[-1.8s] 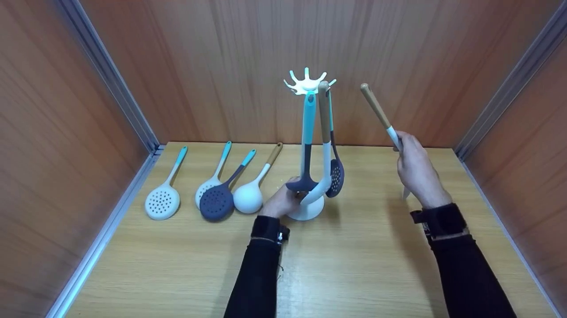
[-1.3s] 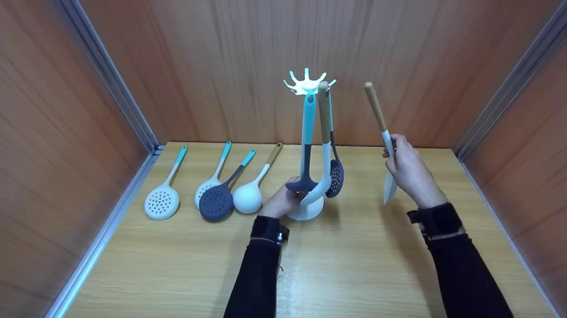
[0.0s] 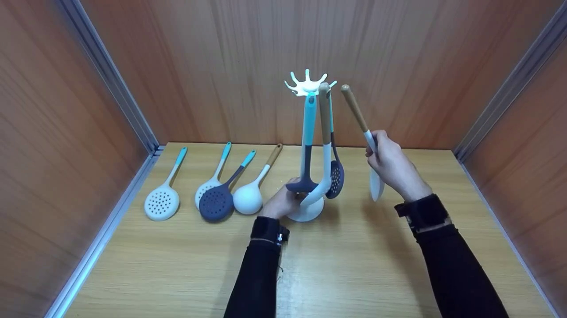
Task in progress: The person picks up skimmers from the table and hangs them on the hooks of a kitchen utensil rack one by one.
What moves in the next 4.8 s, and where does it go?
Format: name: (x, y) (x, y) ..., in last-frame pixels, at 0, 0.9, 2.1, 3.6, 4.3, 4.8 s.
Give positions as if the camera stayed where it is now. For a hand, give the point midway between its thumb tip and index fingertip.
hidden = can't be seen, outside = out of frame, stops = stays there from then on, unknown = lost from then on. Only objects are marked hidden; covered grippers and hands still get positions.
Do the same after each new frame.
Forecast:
white skimmer with wooden handle: (369, 140) (363, 130) (357, 121) (353, 123) (347, 127) (341, 129)
right hand: (366, 147) (362, 138) (355, 128) (350, 132) (342, 137) (337, 138)

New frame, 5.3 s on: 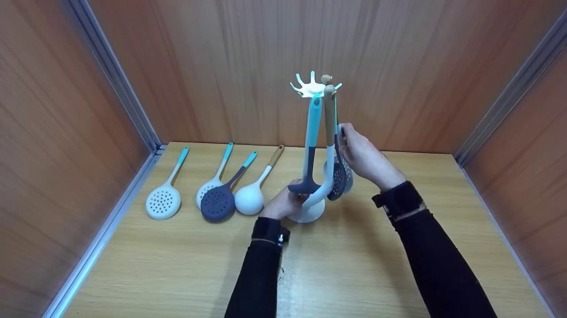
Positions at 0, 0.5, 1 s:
white skimmer with wooden handle: (339, 133) (337, 136) (324, 165)

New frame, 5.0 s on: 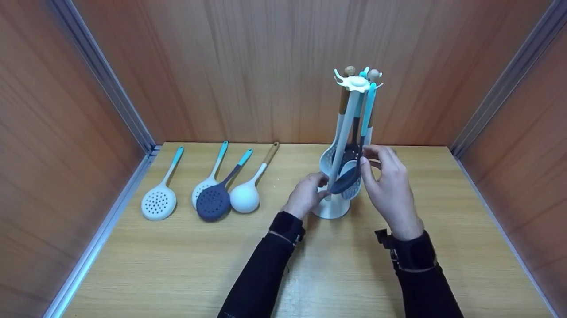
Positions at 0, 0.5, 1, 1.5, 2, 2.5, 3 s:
left hand: (325, 187) (313, 181) (306, 177) (304, 176) (300, 173) (293, 170) (274, 167)
right hand: (359, 153) (345, 156) (336, 158) stops

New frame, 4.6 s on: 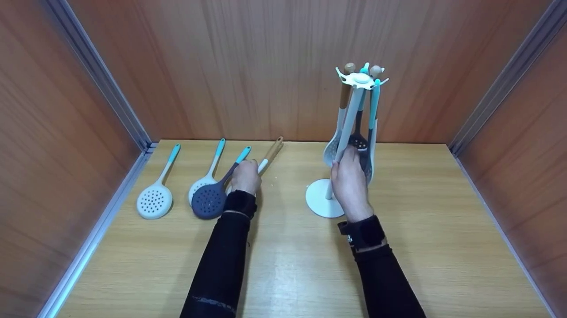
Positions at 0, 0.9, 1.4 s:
white ladle with wooden handle: (260, 169) (264, 154) hidden
left hand: (250, 172) (256, 155) unknown

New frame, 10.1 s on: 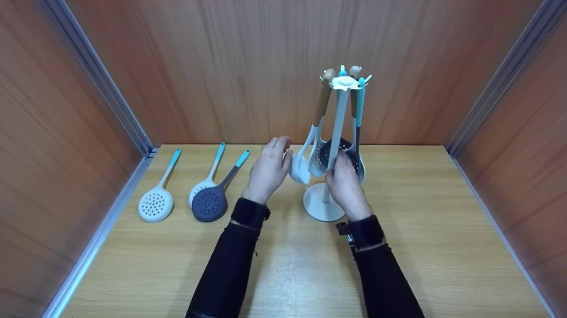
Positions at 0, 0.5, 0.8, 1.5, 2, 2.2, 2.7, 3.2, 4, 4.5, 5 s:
left hand: (288, 147) (275, 152) (269, 154) (255, 163) (249, 167) (247, 168) (244, 170) (241, 171) (235, 174) stops

